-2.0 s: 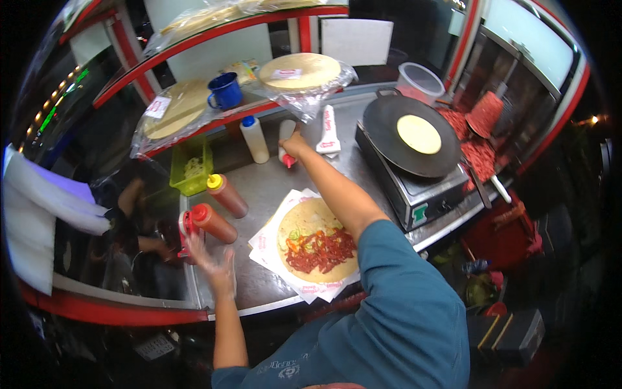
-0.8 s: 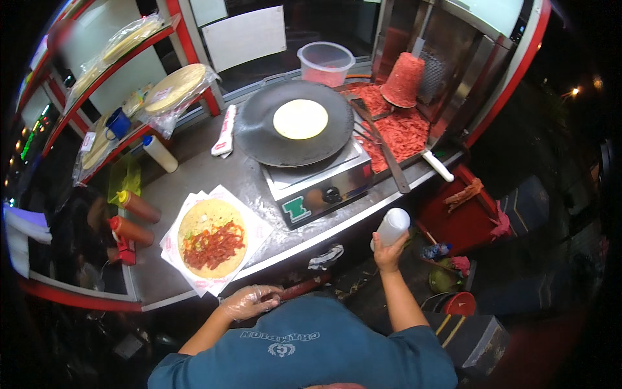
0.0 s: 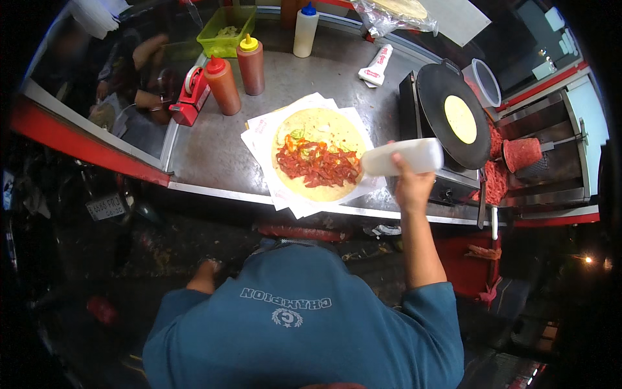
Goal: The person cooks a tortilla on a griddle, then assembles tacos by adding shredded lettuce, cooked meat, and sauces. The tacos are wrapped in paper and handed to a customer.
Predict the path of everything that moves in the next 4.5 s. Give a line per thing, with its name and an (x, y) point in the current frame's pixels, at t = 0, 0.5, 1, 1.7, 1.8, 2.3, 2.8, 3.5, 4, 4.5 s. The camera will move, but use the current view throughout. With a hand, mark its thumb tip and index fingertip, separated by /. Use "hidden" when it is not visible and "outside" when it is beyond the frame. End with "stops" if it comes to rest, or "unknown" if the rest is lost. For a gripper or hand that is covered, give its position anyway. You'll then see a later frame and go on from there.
white sauce squeeze bottle with red cap: (401, 158) (423, 145) (394, 141) (350, 136) (363, 118) (384, 111) (367, 157) (412, 130) (372, 158) (410, 152)
left hand: (223, 266)/(221, 264) (236, 214)/(233, 213) (226, 245)/(224, 245) (229, 231)/(231, 233) (227, 232)/(228, 231) (217, 251)/(217, 250) (228, 238)/(227, 239) (216, 250)/(213, 252) (224, 228)/(225, 232) (219, 231)/(217, 231)
right hand: (395, 155)/(407, 142) (424, 135)/(434, 132) (395, 132)/(410, 122) (344, 128)/(355, 120) (358, 107)/(367, 102) (385, 101)/(398, 93) (350, 153)/(364, 138) (400, 117)/(405, 113) (356, 151)/(376, 137) (401, 141)/(411, 137)

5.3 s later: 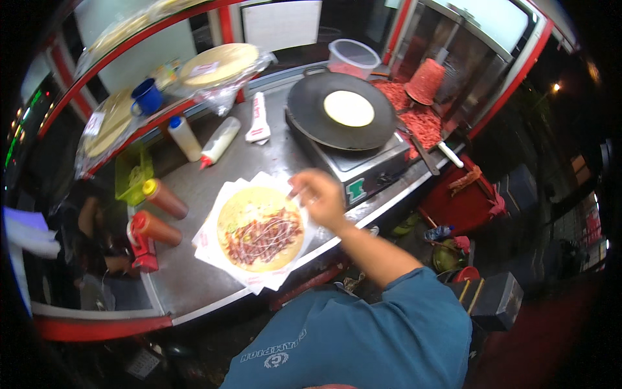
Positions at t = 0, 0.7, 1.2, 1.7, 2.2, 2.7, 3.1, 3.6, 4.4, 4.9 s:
large tortilla wrap with meat filling: (260, 230) (260, 230) (260, 230) (260, 230) (261, 230) (259, 229) (258, 216) (251, 234) (266, 253) (260, 253)
small round tortilla: (349, 108) (349, 108) (346, 93) stops
metal tongs: (402, 130) (424, 99) (380, 95) (407, 110) (409, 122) stops
left hand: (251, 327)/(250, 329) (294, 307)/(291, 306) (206, 255)/(203, 251) (212, 236)/(207, 241) (233, 247)/(231, 239) (241, 265)/(239, 247) (233, 231)/(228, 231) (249, 248)/(243, 236) (258, 270)/(264, 252) (251, 283)/(254, 261)
right hand: (295, 186)/(294, 183) (427, 107)/(426, 94) (391, 106)/(391, 93) (417, 120)/(419, 115) (333, 227)/(332, 226) (234, 182)/(240, 168) (232, 183)/(232, 180) (245, 210)/(250, 207) (267, 286)/(259, 282) (263, 284)/(259, 277)

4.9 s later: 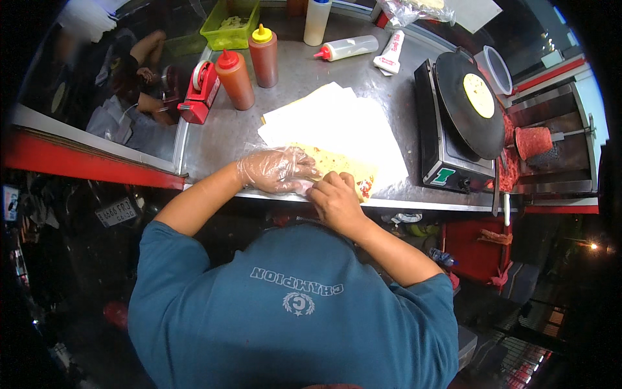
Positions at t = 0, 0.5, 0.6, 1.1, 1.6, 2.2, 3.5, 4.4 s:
large tortilla wrap with meat filling: (328, 169) (329, 150) (330, 151) (340, 148) (325, 166) (340, 149) (344, 140) (346, 142)
metal tongs: (505, 158) (505, 158) (505, 158) (505, 158) (505, 158) (505, 158) (505, 158) (493, 135)
left hand: (299, 193)/(315, 173) (327, 140)/(311, 138) (328, 136)/(313, 135) (318, 153)/(315, 129) (254, 156)/(259, 148) (296, 151)/(294, 141) (303, 163)/(298, 135) (300, 166)/(292, 144)
right hand: (312, 201)/(313, 192) (336, 150)/(341, 145) (339, 164)/(340, 155) (334, 157)/(338, 142) (337, 172)/(329, 157) (325, 122)/(329, 109) (419, 174)/(424, 169) (493, 154)/(497, 151)

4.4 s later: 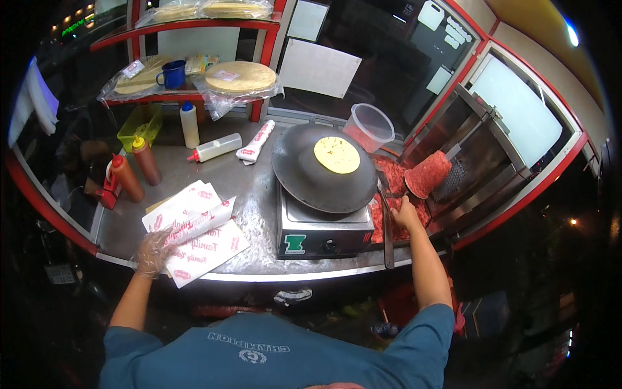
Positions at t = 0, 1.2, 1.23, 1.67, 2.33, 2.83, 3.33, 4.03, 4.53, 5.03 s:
small round tortilla: (336, 155) (325, 156) (321, 157) (326, 153) (326, 166) stops
metal tongs: (389, 191) (351, 169) (348, 172) (353, 166) (388, 190) (392, 208) stops
left hand: (175, 248)/(170, 230) (177, 253)/(175, 235) (178, 253)/(175, 235) (175, 248)/(172, 231) (172, 246)/(166, 229) (180, 247)/(178, 232) (179, 249)/(179, 234) (174, 250)/(170, 230) (177, 248)/(178, 236) (181, 247)/(182, 228)
right hand: (392, 209)/(398, 204) (362, 185)/(371, 173) (366, 194)/(374, 180) (366, 184)/(370, 171) (395, 203)/(404, 199) (342, 240)/(354, 241) (111, 188)/(114, 190) (182, 231)/(197, 241) (109, 192)/(113, 191) (127, 204)/(129, 204)

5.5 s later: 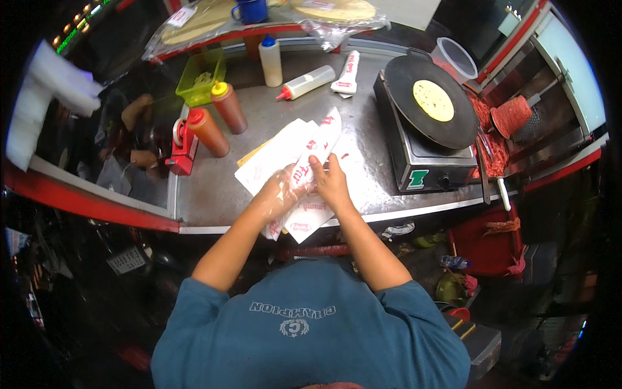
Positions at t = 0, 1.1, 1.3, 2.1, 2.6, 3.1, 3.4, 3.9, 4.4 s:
large tortilla wrap with meat filling: (307, 165) (336, 175) (317, 146) (315, 161) (318, 158) (314, 159) (313, 158) (360, 148) (364, 120)
left hand: (304, 189)/(294, 163) (338, 159)/(329, 149) (306, 150)/(312, 112) (304, 188)/(306, 185) (313, 201)/(309, 194) (309, 190)/(303, 189) (305, 186)/(298, 190) (286, 176)/(285, 168) (304, 171)/(302, 163)
right hand: (309, 160)/(319, 161) (306, 192)/(314, 158) (297, 177)/(305, 140) (329, 196)/(338, 193) (176, 151)/(181, 153) (245, 179)/(245, 174) (315, 173)/(321, 154) (355, 143)/(363, 123) (368, 140)/(376, 136)

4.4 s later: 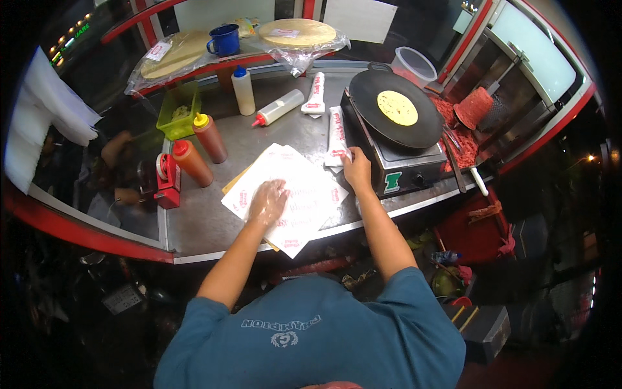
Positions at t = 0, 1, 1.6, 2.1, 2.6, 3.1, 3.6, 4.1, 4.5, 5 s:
small round tortilla: (398, 108) (398, 108) (398, 108) (398, 108) (398, 108) (398, 108) (398, 108) (407, 103) (412, 117) (413, 116)
metal tongs: (452, 137) (452, 137) (452, 137) (446, 129) (457, 123) (442, 81) (427, 101) (418, 115) (430, 137) (432, 134)
stack of printed white wrapping papers: (284, 199) (287, 200) (257, 206) (278, 197) (266, 200) (259, 203) stops
left hand: (287, 191)/(284, 184) (263, 156)/(260, 148) (219, 230)/(210, 218) (323, 237)/(320, 227) (262, 224)/(259, 225) (228, 204)/(221, 207) (231, 204)/(226, 208) (241, 204)/(235, 207) stops
right hand: (343, 155)/(349, 150) (321, 192)/(327, 180) (399, 124)/(401, 118) (446, 144)/(450, 132) (460, 132)/(458, 119) (443, 99)/(444, 91) (432, 126)/(435, 116) (428, 131)/(429, 124) (443, 149)/(443, 141) (441, 151)/(442, 143)

